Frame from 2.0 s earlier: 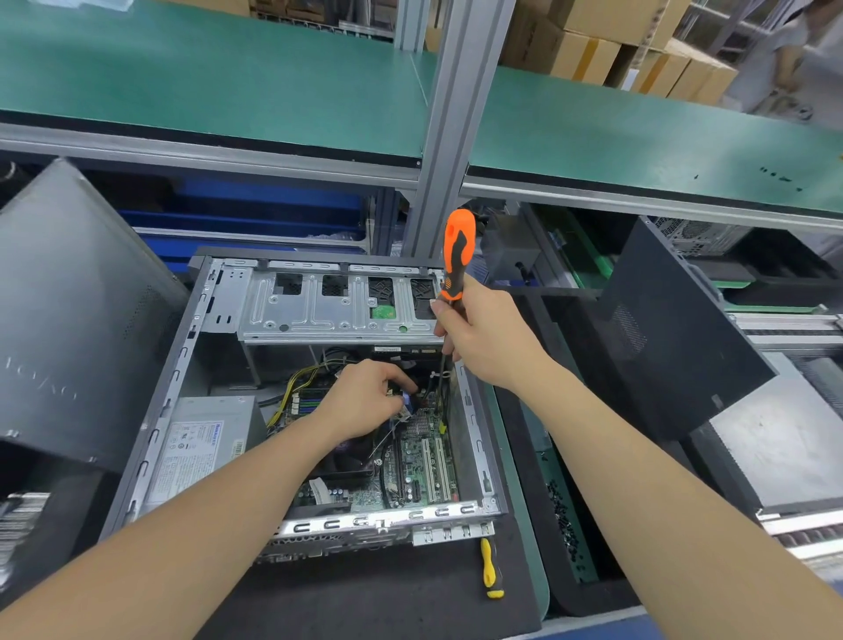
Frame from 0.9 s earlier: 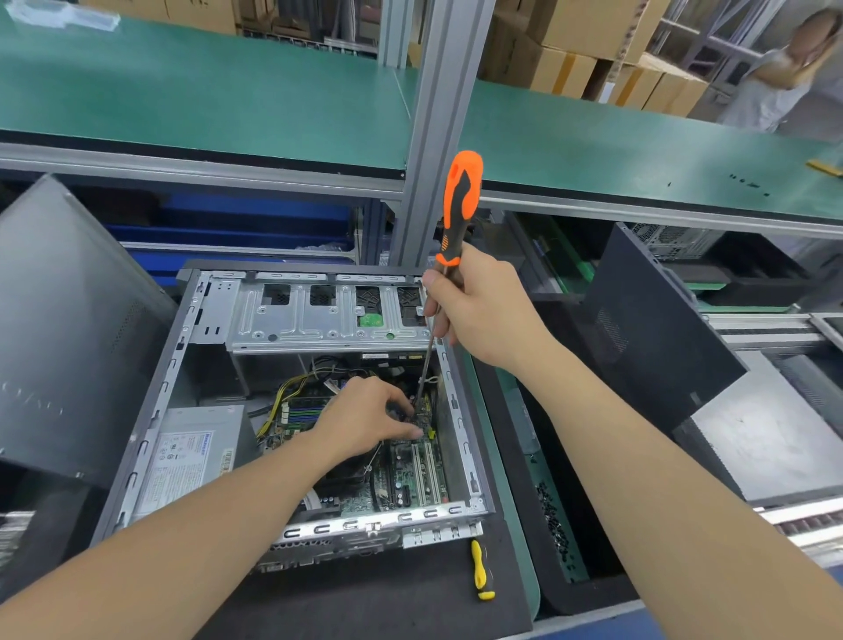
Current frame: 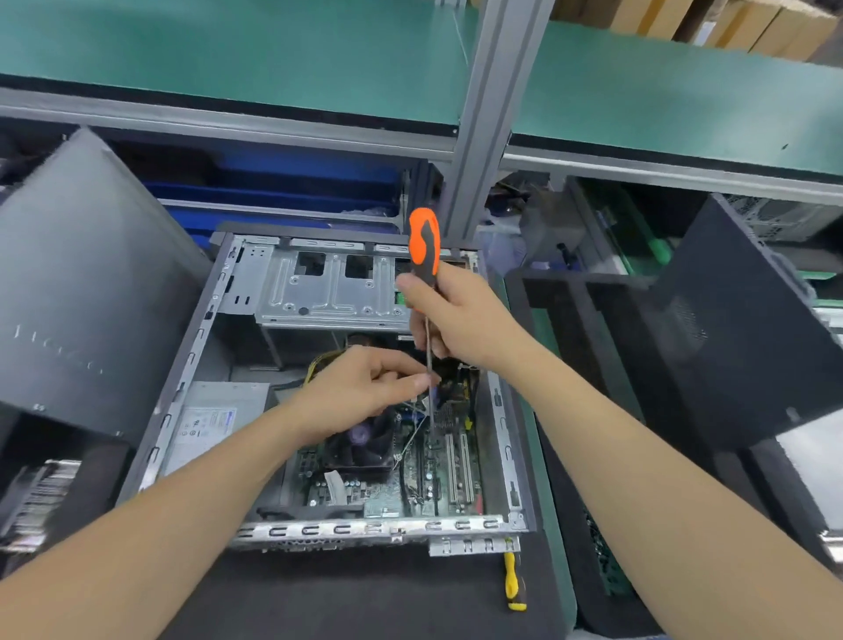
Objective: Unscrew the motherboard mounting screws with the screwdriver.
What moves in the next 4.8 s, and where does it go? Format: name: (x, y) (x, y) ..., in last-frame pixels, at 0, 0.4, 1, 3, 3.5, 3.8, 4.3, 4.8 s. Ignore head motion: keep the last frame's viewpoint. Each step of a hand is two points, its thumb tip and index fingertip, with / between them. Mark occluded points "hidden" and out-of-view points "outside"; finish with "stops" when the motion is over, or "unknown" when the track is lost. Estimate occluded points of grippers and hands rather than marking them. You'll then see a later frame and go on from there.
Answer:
orange and black screwdriver: (427, 290) (421, 307) (429, 313) (455, 320) (455, 319) (465, 314) (476, 305) (462, 308)
left hand: (429, 373)/(435, 377) (426, 380)/(427, 396) (436, 434)/(429, 438) unknown
right hand: (401, 275)/(417, 304) (398, 292)/(400, 265) (410, 297)/(416, 286) (438, 301)/(444, 292) (436, 300)/(445, 293) (446, 299)/(459, 293) (457, 285)/(469, 279) (447, 287)/(457, 282)

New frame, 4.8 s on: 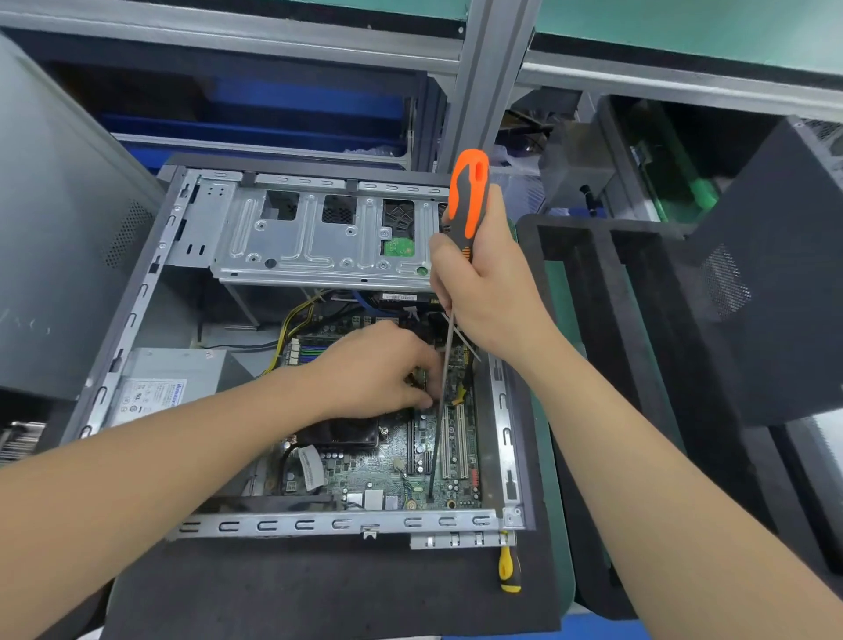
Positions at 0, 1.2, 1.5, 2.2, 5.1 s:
orange and black screwdriver: (458, 261) (420, 307) (442, 351) (449, 391) (488, 413)
left hand: (434, 403)/(435, 391) (426, 425)/(432, 408) (428, 428)/(427, 411) (444, 435)/(446, 452) (481, 491)/(455, 431)
right hand: (439, 234)/(452, 228) (381, 338)/(387, 300) (435, 409)/(433, 383) (397, 332)/(485, 335) (374, 417)/(524, 401)

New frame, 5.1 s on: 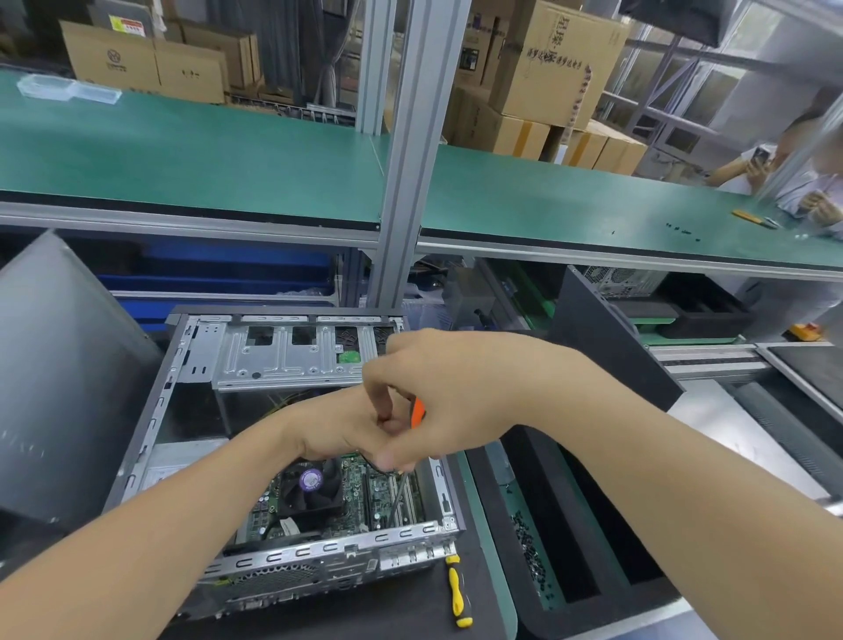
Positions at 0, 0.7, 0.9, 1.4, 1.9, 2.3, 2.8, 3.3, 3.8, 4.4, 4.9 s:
orange and black screwdriver: (416, 420) (411, 426) (410, 423) (411, 436) (406, 430) (403, 434) (404, 426) (403, 431) (388, 416) (318, 392) (330, 378)
left hand: (419, 470)/(401, 456) (419, 461)/(395, 449) (410, 461)/(389, 456) (413, 456)/(415, 434) (410, 460)/(393, 452) (409, 460)/(393, 448) (405, 455)/(380, 452) (408, 450)/(418, 432) (396, 451)/(402, 446) (361, 475)/(367, 473) (362, 465)/(369, 460)
right hand: (367, 405)/(430, 403) (428, 420)/(401, 418) (400, 438)/(384, 416) (381, 400)/(417, 400) (378, 419)/(391, 404) (355, 382)/(408, 381) (408, 414)/(393, 418) (350, 383)/(403, 379) (394, 414)/(373, 389) (312, 400)/(301, 386) (321, 384)/(314, 376)

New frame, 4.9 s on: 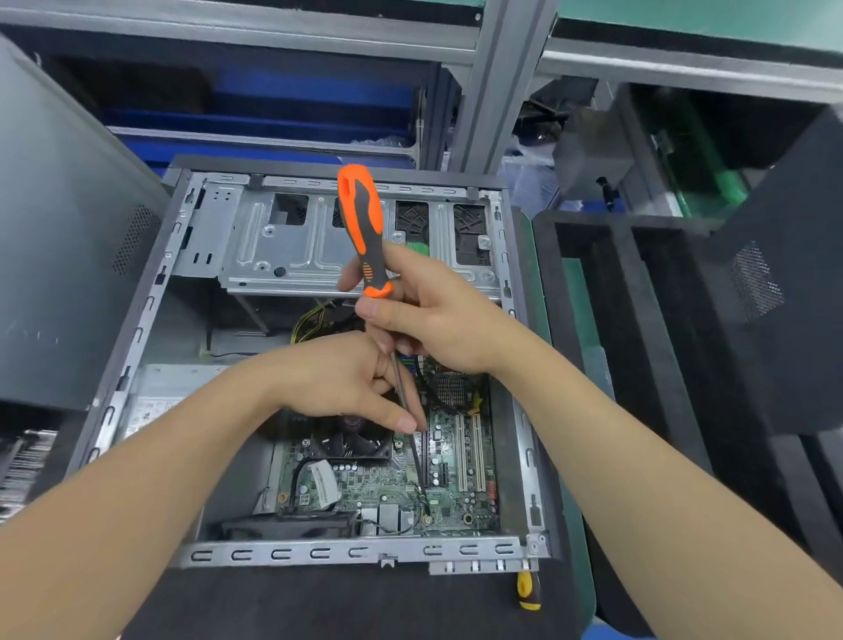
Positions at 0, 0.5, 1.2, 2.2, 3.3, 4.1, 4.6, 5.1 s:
orange and black screwdriver: (378, 293) (381, 297) (379, 306) (384, 305) (462, 423) (501, 456) (489, 453) (484, 455)
left hand: (419, 423)/(429, 417) (420, 426)/(429, 422) (417, 431)/(427, 427) (423, 429)/(429, 429) (452, 486)/(473, 501) (486, 495)/(442, 442) (456, 480)/(451, 453) (496, 500)/(495, 416)
right hand: (364, 303)/(354, 288) (366, 307)/(357, 296) (369, 317)/(361, 306) (369, 322)/(364, 309) (374, 391)/(526, 376) (376, 359)/(458, 338) (440, 439)/(423, 407) (415, 372)/(497, 376)

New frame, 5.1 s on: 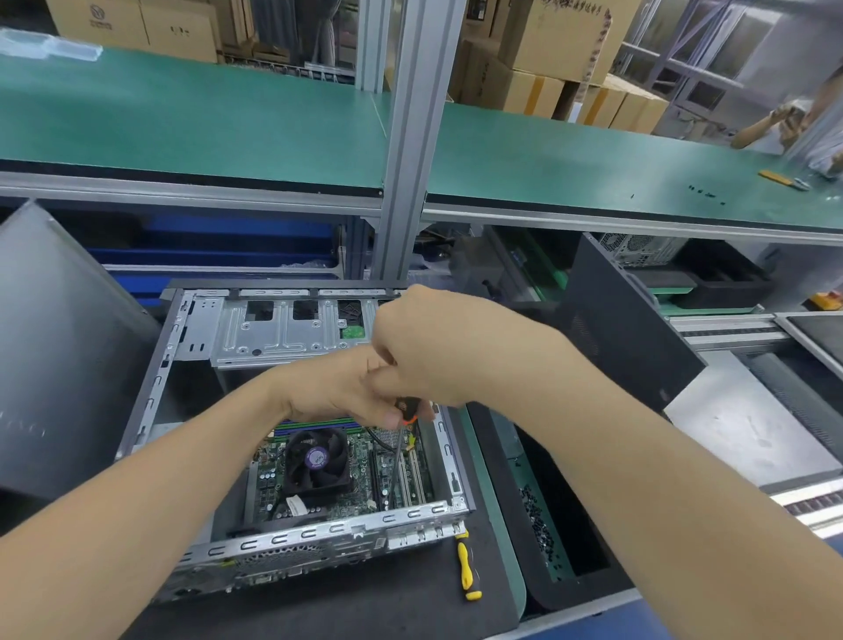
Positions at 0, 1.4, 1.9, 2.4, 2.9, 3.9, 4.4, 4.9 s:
orange and black screwdriver: (408, 412) (352, 337) (397, 277) (422, 236) (372, 327) (367, 352) (380, 360) (432, 395)
left hand: (416, 426)/(417, 411) (359, 445)/(367, 441) (379, 471)/(387, 460) (399, 451)/(395, 455) (355, 415)/(369, 425) (397, 407)/(400, 421) (401, 434)/(411, 428) (428, 452)/(425, 469)
right hand: (368, 365)/(407, 358) (329, 319)/(337, 333) (377, 250)/(390, 268) (409, 200)/(422, 222) (343, 301)/(366, 326) (338, 335)/(366, 354) (347, 363)/(369, 376) (395, 374)/(411, 383)

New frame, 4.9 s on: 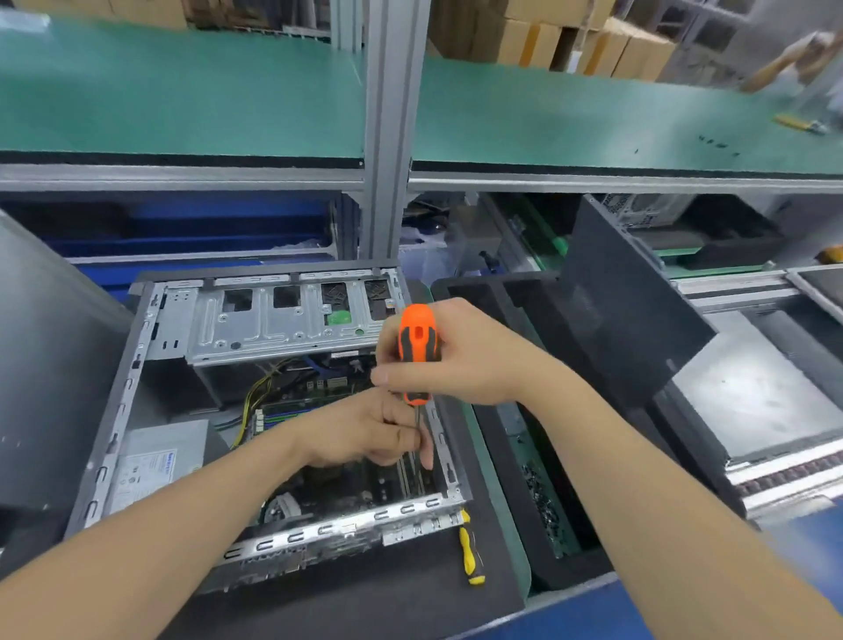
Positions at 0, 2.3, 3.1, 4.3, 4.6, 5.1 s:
orange and black screwdriver: (419, 385) (458, 427) (455, 417) (106, 451) outside outside
left hand: (419, 444)/(417, 463) (455, 431)/(418, 432) (453, 432)/(431, 435) (110, 457)/(120, 438) outside/(36, 410) outside
right hand: (374, 367)/(394, 375) (383, 361)/(472, 359) (456, 410)/(438, 395) (38, 360)/(56, 368) outside outside

